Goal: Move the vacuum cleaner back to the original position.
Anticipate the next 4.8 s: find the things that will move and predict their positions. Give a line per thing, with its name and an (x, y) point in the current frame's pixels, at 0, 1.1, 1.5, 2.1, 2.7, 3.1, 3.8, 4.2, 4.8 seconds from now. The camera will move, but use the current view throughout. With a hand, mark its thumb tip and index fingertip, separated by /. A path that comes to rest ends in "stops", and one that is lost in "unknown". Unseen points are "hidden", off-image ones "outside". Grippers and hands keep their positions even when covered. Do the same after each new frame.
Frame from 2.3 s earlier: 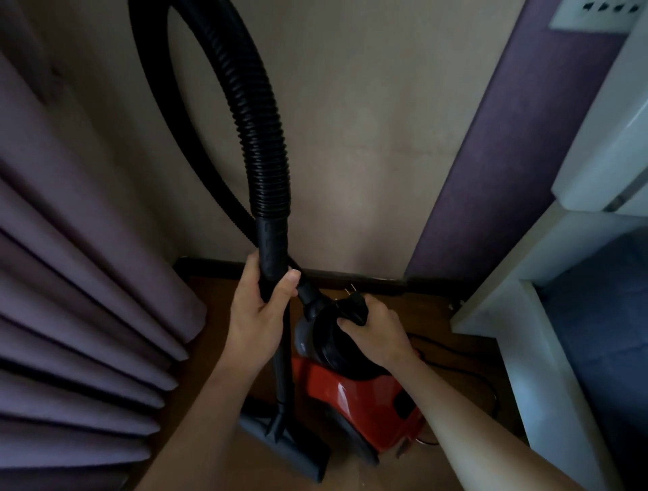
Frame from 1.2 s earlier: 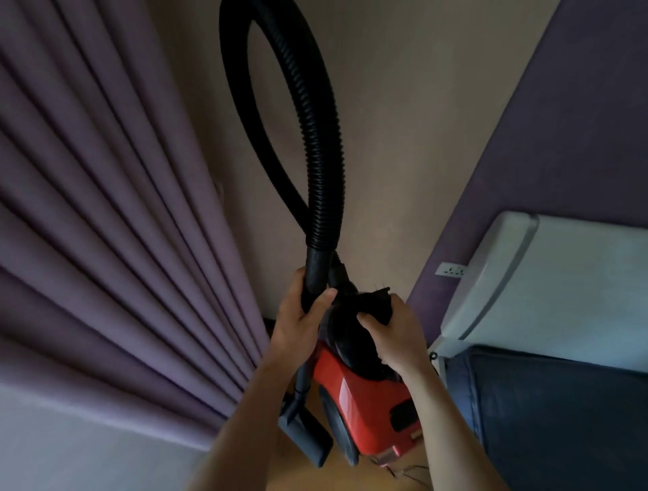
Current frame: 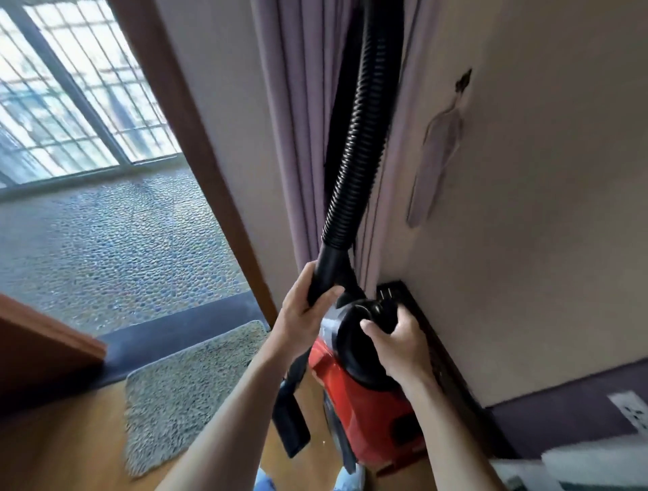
red and black vacuum cleaner: (364, 385) outside outside outside outside outside hidden hidden hidden
left hand: (339, 288)/(338, 281) outside outside outside unknown
right hand: (363, 323)/(375, 313) outside outside outside outside outside unknown

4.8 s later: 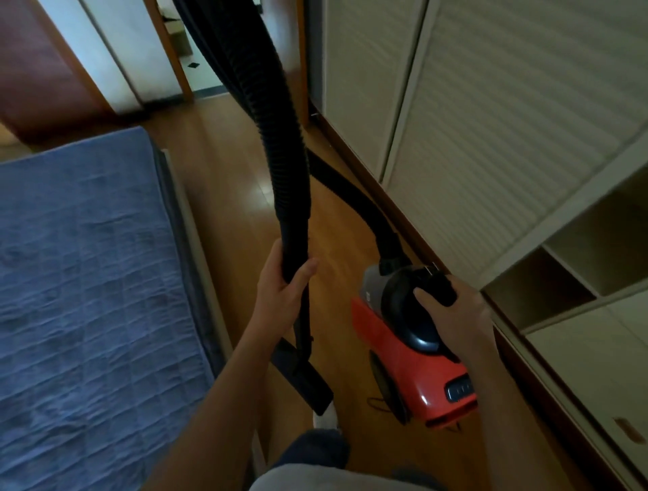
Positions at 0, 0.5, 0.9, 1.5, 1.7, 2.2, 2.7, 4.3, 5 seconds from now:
red and black vacuum cleaner: (415, 349) (329, 219) (293, 138) (245, 81) (221, 59) (182, 26) (175, 3) outside outside
left hand: (315, 257)/(312, 241) (258, 169)/(254, 161) (227, 104)/(223, 94) (180, 48)/(177, 51) (159, 28)/(156, 28) outside outside outside outside
right hand: (417, 291)/(425, 285) (332, 179)/(335, 179) (290, 117)/(292, 116) (243, 69)/(245, 70) (223, 52)/(225, 52) (188, 18)/(188, 18) (174, 1)/outside outside outside

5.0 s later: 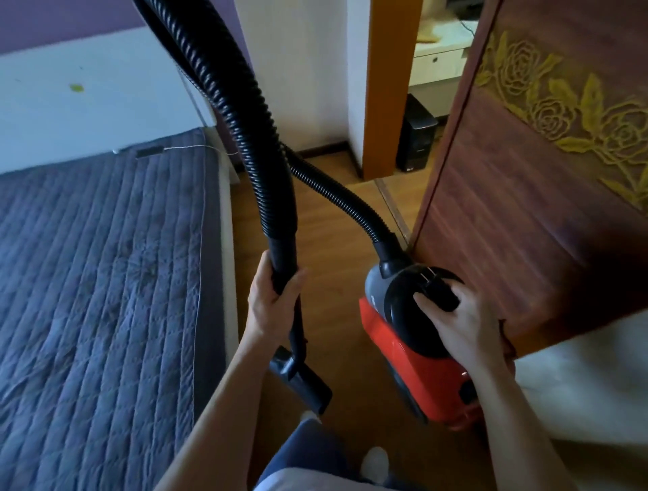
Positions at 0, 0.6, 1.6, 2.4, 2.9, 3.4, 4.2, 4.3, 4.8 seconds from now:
red and black vacuum cleaner: (425, 351) (337, 217) (295, 89) (274, 63) (264, 54) (273, 62) (295, 137) (296, 141) (293, 152)
left hand: (301, 273)/(297, 266) (248, 165)/(244, 161) (244, 68)/(240, 59) (232, 44)/(229, 35) (228, 41)/(227, 38) (239, 50)/(238, 47) (278, 110)/(273, 110) (280, 112)/(276, 113) (284, 118)/(278, 117)
right hand: (415, 299)/(421, 289) (336, 186)/(340, 185) (294, 82)/(296, 83) (279, 61)/(283, 64) (272, 54)/(274, 54) (279, 64)/(281, 65) (295, 132)/(297, 134) (296, 137)/(297, 138) (292, 145)/(294, 147)

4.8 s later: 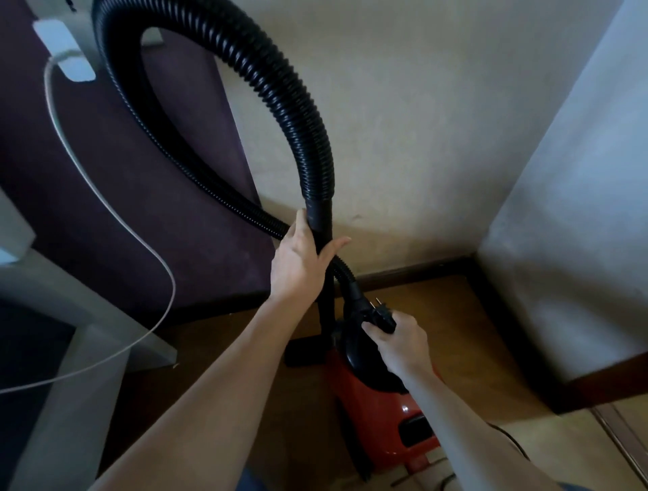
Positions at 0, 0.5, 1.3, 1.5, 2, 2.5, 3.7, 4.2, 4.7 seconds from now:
red and black vacuum cleaner: (383, 390) (365, 381) (344, 363) (348, 362) (345, 362) (340, 366) (346, 376) (345, 376) (338, 380)
left hand: (351, 236)/(319, 222) (331, 255)/(318, 235) (319, 237)/(308, 224) (317, 240)/(306, 226) (317, 256)/(306, 241) (319, 272)/(309, 256) (315, 298)/(308, 286) unknown
right hand: (363, 323)/(375, 334) (362, 319)/(368, 323) (329, 311)/(333, 312) (336, 311)/(339, 314) (334, 310)/(336, 315) (331, 314)/(331, 316) (337, 342)/(352, 326) (332, 340)/(350, 321) (323, 334)/(340, 308)

